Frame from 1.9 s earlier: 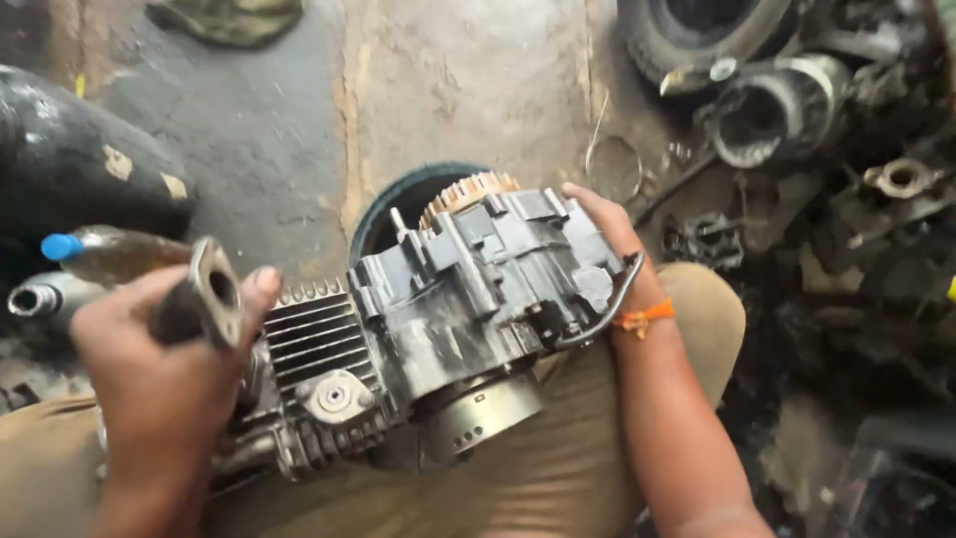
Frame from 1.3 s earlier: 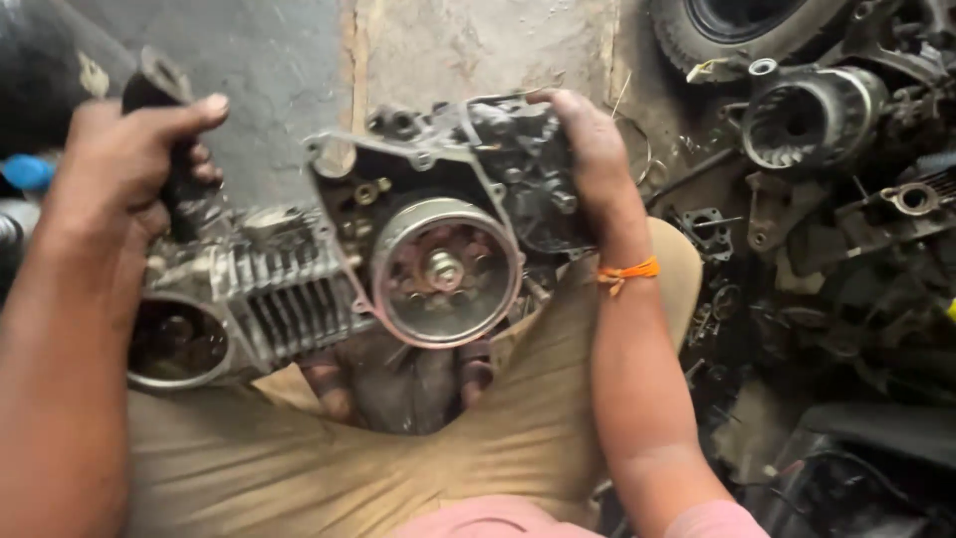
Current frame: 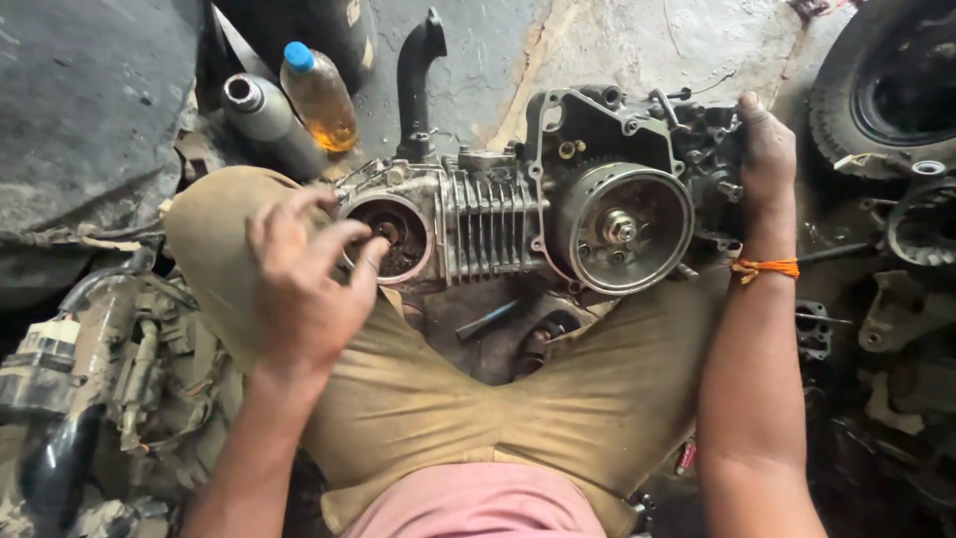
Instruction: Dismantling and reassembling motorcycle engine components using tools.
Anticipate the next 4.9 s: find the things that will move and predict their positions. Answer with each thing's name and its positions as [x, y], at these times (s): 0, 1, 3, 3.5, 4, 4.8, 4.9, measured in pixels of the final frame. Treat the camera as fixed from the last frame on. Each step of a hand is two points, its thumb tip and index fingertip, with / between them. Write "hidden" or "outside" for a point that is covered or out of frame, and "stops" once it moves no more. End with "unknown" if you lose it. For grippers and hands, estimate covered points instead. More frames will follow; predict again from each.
motorcycle engine: [538, 209] [530, 209] hidden hidden hidden [514, 209] [514, 209]
round steel flywheel rotor: [623, 227] [643, 233] hidden hidden hidden [595, 223] [595, 223]
timing chain: [385, 247] [399, 211] hidden hidden hidden [434, 325] [434, 325]
deep steel socket: hidden hidden outside outside [657, 511] [773, 418] [781, 414]
left hand: [375, 241]/[355, 221] [351, 236]/[341, 232] unknown
right hand: [750, 98]/[721, 113] [755, 122]/[726, 126] [775, 461]/[773, 462] [581, 393]/[589, 386] [599, 496]/[620, 499] [733, 408]/[778, 407] [732, 399]/[791, 391]

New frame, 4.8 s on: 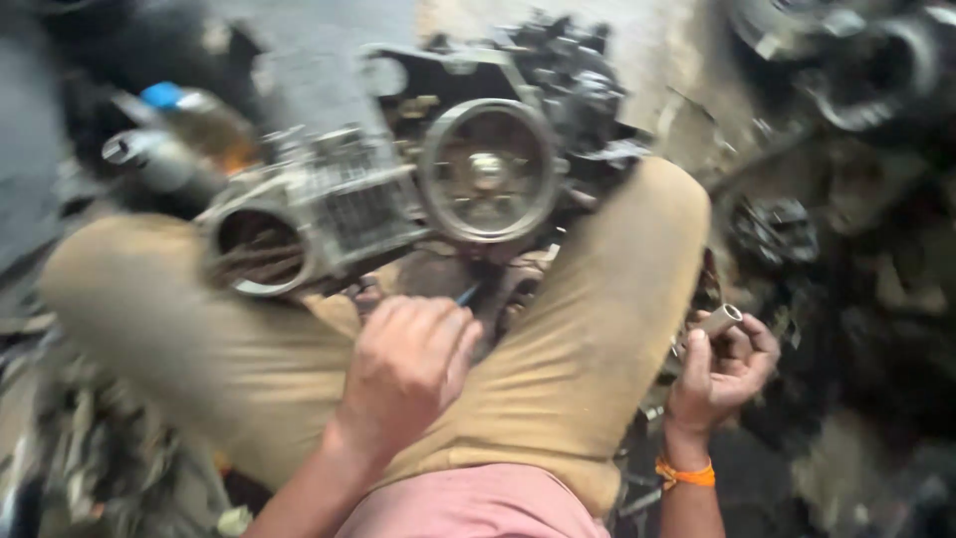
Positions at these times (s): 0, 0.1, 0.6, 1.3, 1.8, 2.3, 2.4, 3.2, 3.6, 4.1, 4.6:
round steel flywheel rotor: [487, 170] [487, 170] [487, 170] [491, 167] [515, 168] [522, 167] [518, 167] [527, 170] [528, 173] [539, 164] [539, 164]
timing chain: [257, 260] [257, 260] [221, 197] [180, 185] [162, 166] [93, 157] [94, 160] [115, 173] [131, 174] [162, 175] [291, 220]
deep steel socket: [719, 321] [700, 305] [474, 161] hidden hidden hidden hidden hidden hidden [464, 214] [379, 233]
left hand: [474, 331]/[462, 319] [418, 284]/[408, 275] [260, 225]/[233, 207] [246, 228]/[221, 202] [235, 216]/[229, 193] [216, 218]/[202, 201] [213, 217]/[200, 216] [213, 234]/[198, 221] [220, 230]/[202, 219] [227, 221]/[207, 210] [267, 256]/[240, 257]
right hand: [703, 331]/[745, 320] [687, 317]/[739, 295] [515, 172]/[581, 121] [462, 236]/[467, 78] [466, 237]/[508, 68] [517, 231]/[438, 199] [457, 257]/[449, 123] [467, 256]/[441, 151] [465, 240]/[483, 72] [515, 267]/[535, 205] [456, 293]/[467, 266]

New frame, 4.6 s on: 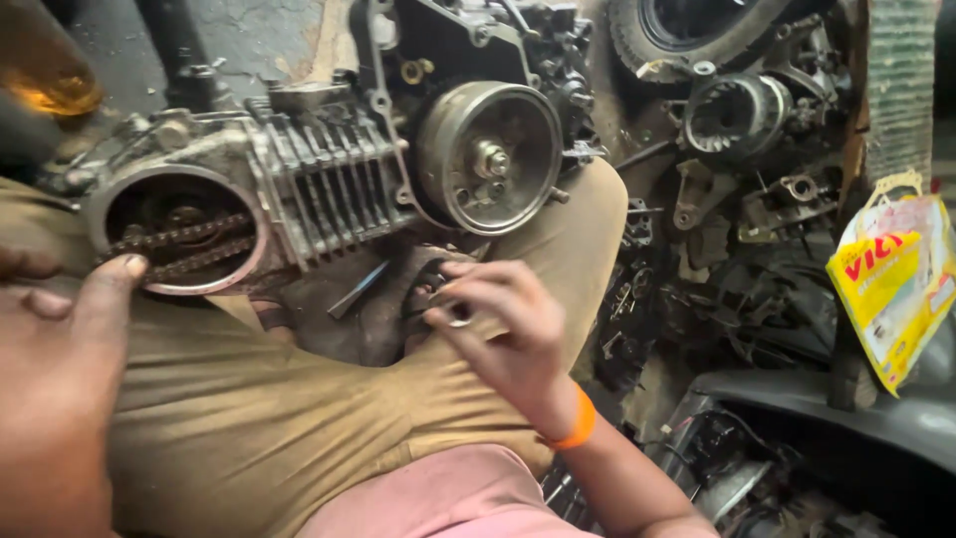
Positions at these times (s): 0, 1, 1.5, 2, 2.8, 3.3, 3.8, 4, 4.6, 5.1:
round steel flywheel rotor: [490, 158] [471, 144] [468, 142] [487, 139] [516, 140] [525, 161] [525, 161] [525, 161] [531, 164] [516, 157]
timing chain: [182, 248] [153, 231] [149, 219] [175, 216] [200, 213] [161, 239] [116, 258] [228, 268] hidden hidden
deep steel socket: [454, 311] hidden hidden hidden hidden [582, 234] [529, 216] [527, 207] [546, 210] [532, 207]
left hand: [115, 289]/[64, 295] [84, 275]/[70, 274] [83, 249]/[68, 242] [143, 231]/[89, 219] [149, 246]/[136, 240] [161, 249]/[143, 233] [80, 295]/[36, 273] [199, 296]/[126, 253] [497, 222]/[588, 117] [465, 213]/[576, 125]
right hand: [432, 315]/[452, 288] [439, 238]/[504, 42] [526, 166]/[417, 129] [471, 247]/[457, 67] [552, 176]/[464, 158] [601, 248]/[610, 207] [542, 225]/[535, 202] [536, 216]/[527, 202] [552, 213]/[542, 205] [538, 209]/[523, 203]

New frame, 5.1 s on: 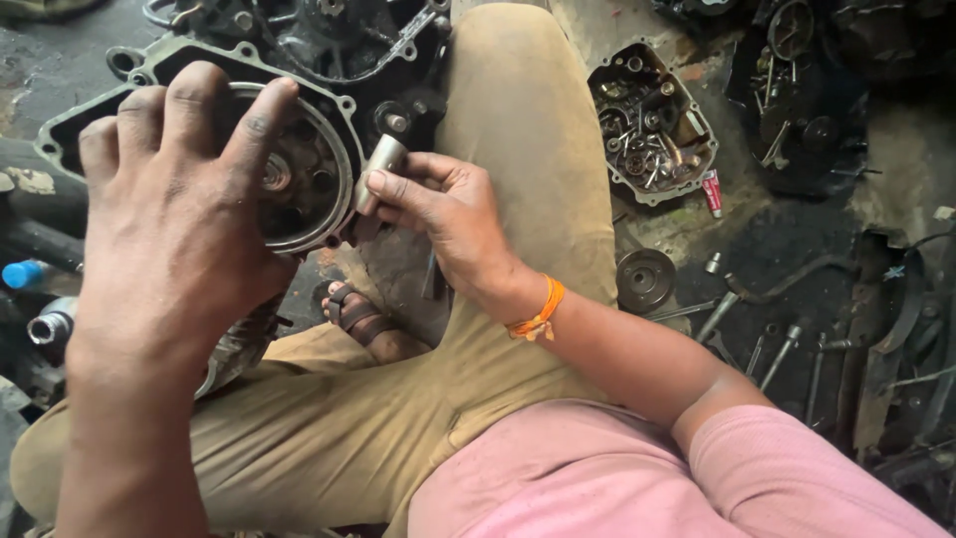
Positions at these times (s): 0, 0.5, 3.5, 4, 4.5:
round steel flywheel rotor: [269, 169] [267, 169] hidden [309, 136] [309, 136]
deep steel socket: [379, 175] [383, 169] hidden [413, 145] [413, 145]
sliding T-handle socket wrench: [814, 380] [814, 380] [744, 368] [761, 298] [798, 151]
left hand: [277, 254]/[286, 85] [296, 254]/[231, 68] unknown
right hand: [379, 177]/[373, 175] [384, 175]/[377, 170] [739, 367]/[783, 364] [768, 351]/[789, 353] [794, 150]/[803, 135]

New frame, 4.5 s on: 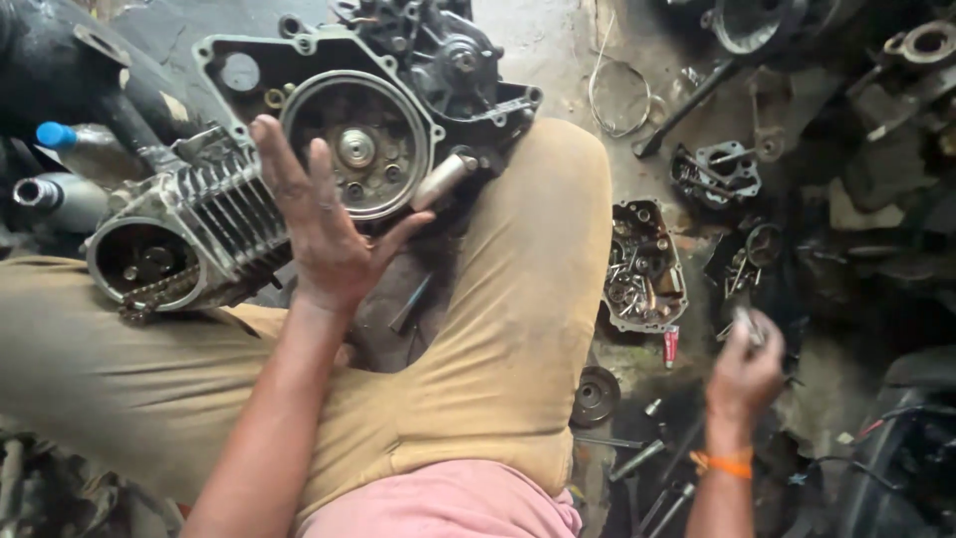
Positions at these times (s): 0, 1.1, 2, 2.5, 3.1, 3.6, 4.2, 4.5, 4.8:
sliding T-handle socket wrench: [744, 329] [545, 236] [547, 214] [544, 217] [444, 173] [385, 139] [425, 69] [432, 50] [436, 47]
left hand: [427, 218]/[318, 148] [413, 215]/[324, 131] [412, 203]/[354, 137] [412, 200]/[383, 175] [402, 204]/[289, 134] [403, 202]/[276, 132] [414, 202]/[287, 130] [414, 196]/[289, 128] [418, 196]/[295, 128]
right hand: [741, 324]/[751, 317] [440, 201]/[427, 144] [434, 198]/[426, 147] [438, 200]/[428, 148] [385, 165]/[395, 133] [315, 146]/[318, 111] [339, 170]/[343, 138] [358, 160]/[345, 134] [352, 156]/[352, 128]

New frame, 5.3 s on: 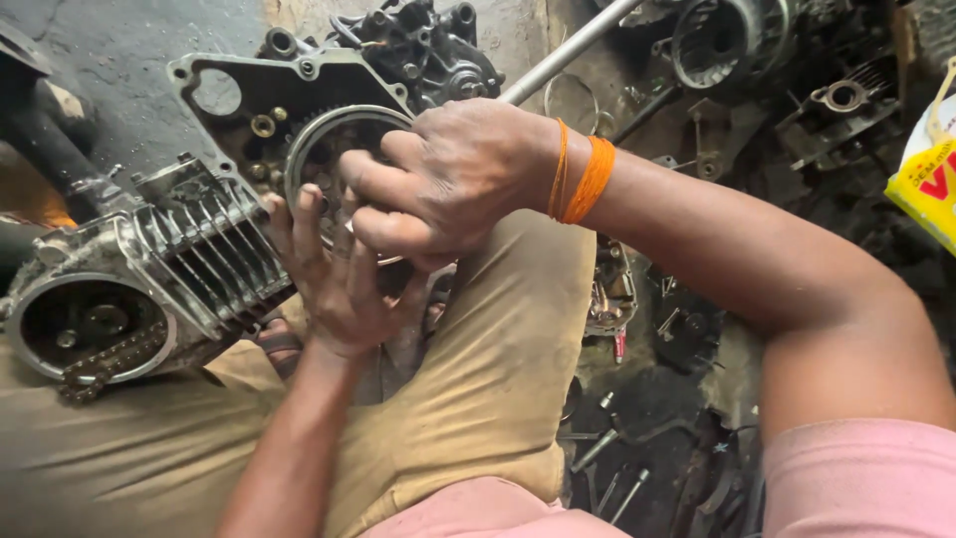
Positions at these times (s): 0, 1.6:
left hand: [429, 261]/[364, 216] [426, 249]/[382, 235]
right hand: [404, 248]/[366, 204] outside

